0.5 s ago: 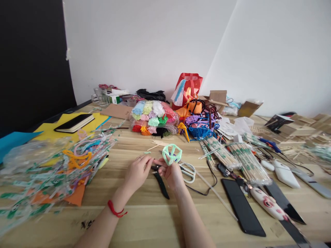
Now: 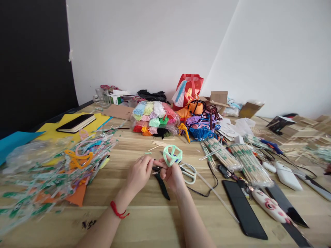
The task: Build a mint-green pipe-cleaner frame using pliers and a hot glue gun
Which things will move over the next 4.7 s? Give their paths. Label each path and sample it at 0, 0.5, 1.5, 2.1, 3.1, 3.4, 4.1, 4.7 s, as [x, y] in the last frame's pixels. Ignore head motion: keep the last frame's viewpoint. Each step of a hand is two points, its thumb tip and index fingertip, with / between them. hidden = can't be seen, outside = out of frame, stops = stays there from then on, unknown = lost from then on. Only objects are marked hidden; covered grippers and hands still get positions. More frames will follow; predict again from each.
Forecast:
left hand: [152, 162]/[153, 165] [143, 155]/[146, 156] [153, 162]/[155, 160] [152, 160]/[152, 163] [152, 159]/[153, 164] [152, 161]/[153, 163] [149, 156]/[150, 157] [148, 154]/[150, 157]
right hand: [166, 155]/[161, 161] [166, 156]/[161, 162] [165, 156]/[156, 161] [164, 158]/[153, 163] [162, 157]/[154, 165] stops

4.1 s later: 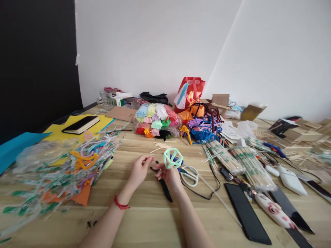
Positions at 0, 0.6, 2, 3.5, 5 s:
right hand: [165, 159]/[157, 166] [166, 158]/[157, 167] [166, 159]/[156, 163] [167, 155]/[157, 158] [166, 157]/[163, 161]

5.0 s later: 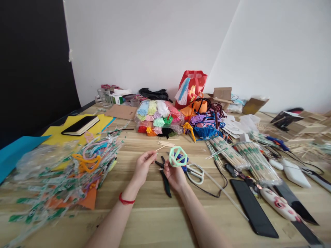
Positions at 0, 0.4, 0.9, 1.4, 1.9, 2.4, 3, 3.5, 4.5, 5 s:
mint-green pipe-cleaner frame: [178, 157] [173, 164] [171, 166] [171, 168] [178, 162] [177, 160] [175, 163] [173, 171] stops
left hand: [157, 155]/[156, 153] [163, 162]/[163, 162] [165, 165]/[165, 165] [165, 169]/[166, 168] [163, 165]/[164, 166] [160, 158]/[160, 163] [165, 163]/[164, 167] stops
right hand: [172, 157]/[168, 161] [166, 164]/[165, 161] [165, 166]/[165, 164] [166, 169]/[165, 166] [171, 162]/[171, 164] [170, 160]/[169, 162] [169, 161]/[167, 163] [167, 169]/[167, 167] stops

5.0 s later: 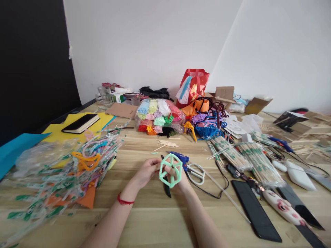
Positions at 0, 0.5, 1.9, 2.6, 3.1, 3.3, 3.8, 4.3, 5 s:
mint-green pipe-cleaner frame: [171, 170] [173, 168] [166, 171] [182, 157] [175, 163] [177, 160] [178, 160] [180, 158] [174, 163]
left hand: [164, 164]/[164, 166] [163, 167]/[163, 172] [166, 166]/[168, 167] [163, 161]/[164, 162] [162, 161]/[163, 160] [161, 159]/[162, 160] [158, 156]/[155, 166] [162, 159]/[164, 160] [164, 159]/[166, 163]
right hand: [166, 168]/[166, 167] [168, 165]/[167, 168] [165, 169]/[168, 169] [174, 159]/[174, 162] [169, 161]/[168, 161] [169, 161]/[168, 160] [170, 160]/[170, 161] [173, 159]/[172, 161] [168, 163]/[166, 160]

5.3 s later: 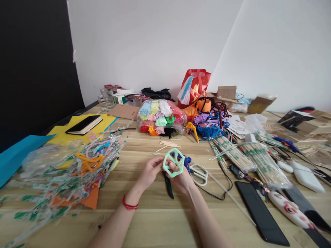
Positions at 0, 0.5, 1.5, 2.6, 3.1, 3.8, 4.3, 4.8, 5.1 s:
mint-green pipe-cleaner frame: [174, 163] [174, 164] [176, 162] [182, 157] [182, 158] [178, 160] [167, 164] [173, 164] [169, 167]
left hand: [167, 163]/[171, 162] [168, 166]/[170, 166] [167, 164]/[168, 166] [161, 156]/[161, 164] [164, 160]/[164, 162] [162, 157]/[162, 161] [154, 151]/[156, 153] [165, 163]/[167, 164] [165, 164]/[167, 168]
right hand: [170, 164]/[167, 161] [170, 164]/[165, 162] [171, 161]/[168, 162] [177, 157]/[168, 162] [178, 155]/[167, 163] [176, 157]/[163, 167] [164, 163]/[165, 171] [169, 163]/[169, 162] [168, 164]/[171, 163]

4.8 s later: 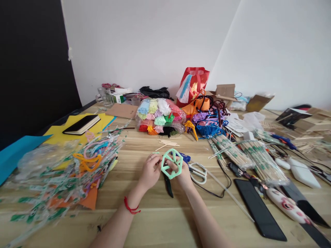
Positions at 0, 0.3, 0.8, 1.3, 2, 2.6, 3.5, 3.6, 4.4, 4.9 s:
mint-green pipe-cleaner frame: [172, 163] [168, 166] [172, 164] [182, 158] [167, 168] [165, 170] [170, 165] [171, 165] [168, 167] [187, 156]
left hand: [164, 162]/[166, 163] [164, 163]/[166, 167] [163, 165]/[167, 167] [166, 164]/[168, 165] [162, 162]/[162, 164] [163, 165]/[162, 167] [162, 161]/[163, 164] [162, 161]/[163, 164] [164, 164]/[165, 165] [159, 155]/[162, 156]
right hand: [168, 162]/[168, 161] [167, 163]/[170, 162] [168, 162]/[170, 163] [174, 158]/[174, 162] [168, 163]/[166, 164] [169, 167]/[167, 169] [169, 162]/[168, 164] [169, 162]/[168, 164] [169, 165]/[168, 167] [178, 157]/[176, 158]

